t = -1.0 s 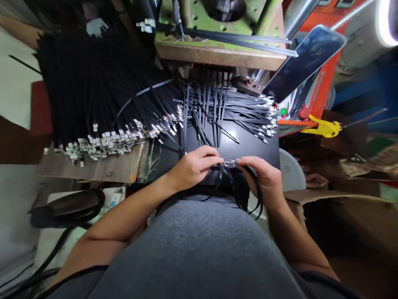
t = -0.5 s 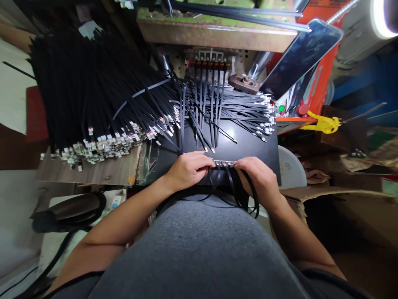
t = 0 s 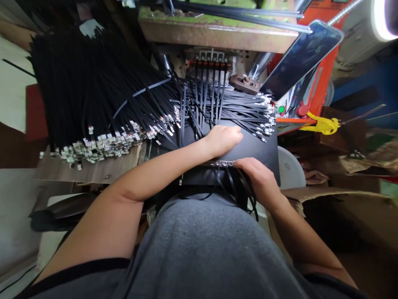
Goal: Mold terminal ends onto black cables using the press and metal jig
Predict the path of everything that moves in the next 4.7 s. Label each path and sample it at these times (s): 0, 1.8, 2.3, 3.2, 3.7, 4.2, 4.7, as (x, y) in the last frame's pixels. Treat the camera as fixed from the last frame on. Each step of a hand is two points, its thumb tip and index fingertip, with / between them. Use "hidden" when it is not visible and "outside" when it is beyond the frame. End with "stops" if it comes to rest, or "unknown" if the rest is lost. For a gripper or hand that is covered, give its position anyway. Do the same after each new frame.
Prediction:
slotted metal jig bar: (210, 64) (210, 64) (213, 63) (245, 136) stops
bunch of black cables with metal tips: (209, 98) (209, 98) (207, 107) (238, 102) (228, 103) hidden hidden
bunch of black cables with metal tips: (231, 183) (223, 179) (223, 179) (223, 179) (225, 177) (214, 143) (204, 115)
left hand: (233, 138)/(233, 140) (201, 103)/(207, 98) (194, 61)/(196, 61) (218, 118)/(226, 89) (197, 166)/(194, 160) unknown
right hand: (240, 170)/(233, 169) (234, 69)/(242, 73) unknown

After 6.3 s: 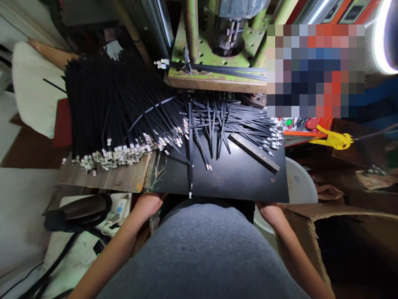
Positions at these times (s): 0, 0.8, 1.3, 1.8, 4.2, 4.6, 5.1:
slotted metal jig bar: (255, 153) (222, 182) (222, 181) (229, 182) (234, 180) (221, 180) (222, 180)
bunch of black cables with metal tips: hidden hidden hidden hidden (236, 202) (228, 200) (223, 196)

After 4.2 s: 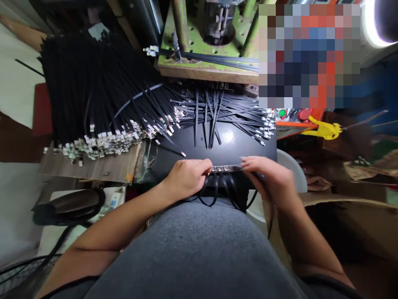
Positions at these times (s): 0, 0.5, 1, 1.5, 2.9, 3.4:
slotted metal jig bar: hidden hidden (207, 65) (207, 65) (214, 81) (264, 140)
slotted metal jig bar: (225, 169) (213, 169) stops
bunch of black cables with metal tips: (210, 116) (210, 116) (210, 116) (210, 116) (207, 124) (240, 144)
bunch of black cables with metal tips: (225, 188) (218, 187) (214, 183) stops
left hand: (203, 172)/(208, 173) (185, 154)/(176, 148) (119, 188)/(123, 174) (141, 167)/(146, 161) (194, 77)/(197, 76) (249, 134)/(234, 144)
right hand: (254, 172)/(248, 175) (235, 173)/(227, 172) (216, 73)/(219, 62) (261, 120)/(257, 110) unknown

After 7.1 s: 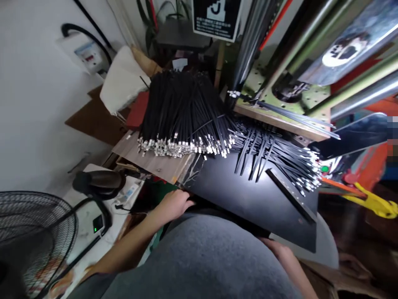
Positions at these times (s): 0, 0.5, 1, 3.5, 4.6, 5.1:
slotted metal jig bar: (291, 195) (263, 191) (245, 188) (233, 187) (244, 188) (241, 189)
bunch of black cables with metal tips: hidden hidden hidden (241, 207) (235, 206) (231, 205)
left hand: (194, 200)/(193, 199) (210, 151)/(221, 147) (236, 158)/(247, 152) (208, 174)/(217, 173) (230, 190)/(237, 190) (223, 184)/(229, 186)
right hand: (262, 233)/(260, 230) (268, 196)/(267, 192) (232, 154)/(233, 146) (250, 193)/(246, 192) (257, 194)/(249, 196) (254, 174)/(254, 176)

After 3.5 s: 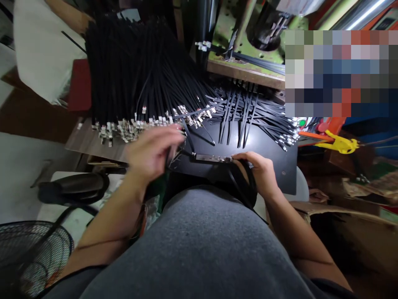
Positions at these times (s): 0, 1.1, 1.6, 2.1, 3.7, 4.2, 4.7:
slotted metal jig bar: (218, 159) (229, 156) (227, 158) (234, 158) (223, 156) stops
bunch of black cables with metal tips: (230, 176) (224, 177) (220, 177) (229, 177) (222, 171) stops
left hand: (188, 151)/(197, 147) (215, 163)/(223, 160) (208, 159)/(214, 159) (220, 161)/(224, 159) (235, 63)/(234, 60) unknown
right hand: (236, 161)/(232, 160) (243, 160)/(235, 164) (238, 141)/(238, 143) (264, 163)/(259, 163) (256, 75)/(248, 81) unknown

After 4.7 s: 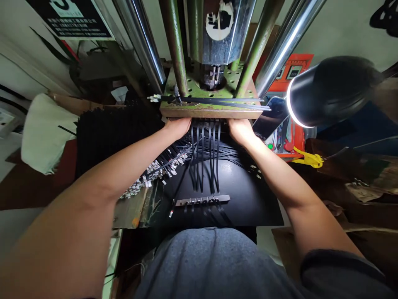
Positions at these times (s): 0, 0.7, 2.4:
slotted metal jig bar: (208, 124) (233, 179) (241, 177)
bunch of black cables with metal tips: (206, 158) (229, 181) hidden
bunch of black cables with metal tips: (206, 213) (206, 213) (207, 158)
left hand: (193, 124)/(198, 121) (235, 191)/(229, 194) (203, 125)/(205, 120)
right hand: (232, 129)/(224, 120) (242, 177)/(228, 169) (214, 125)/(210, 120)

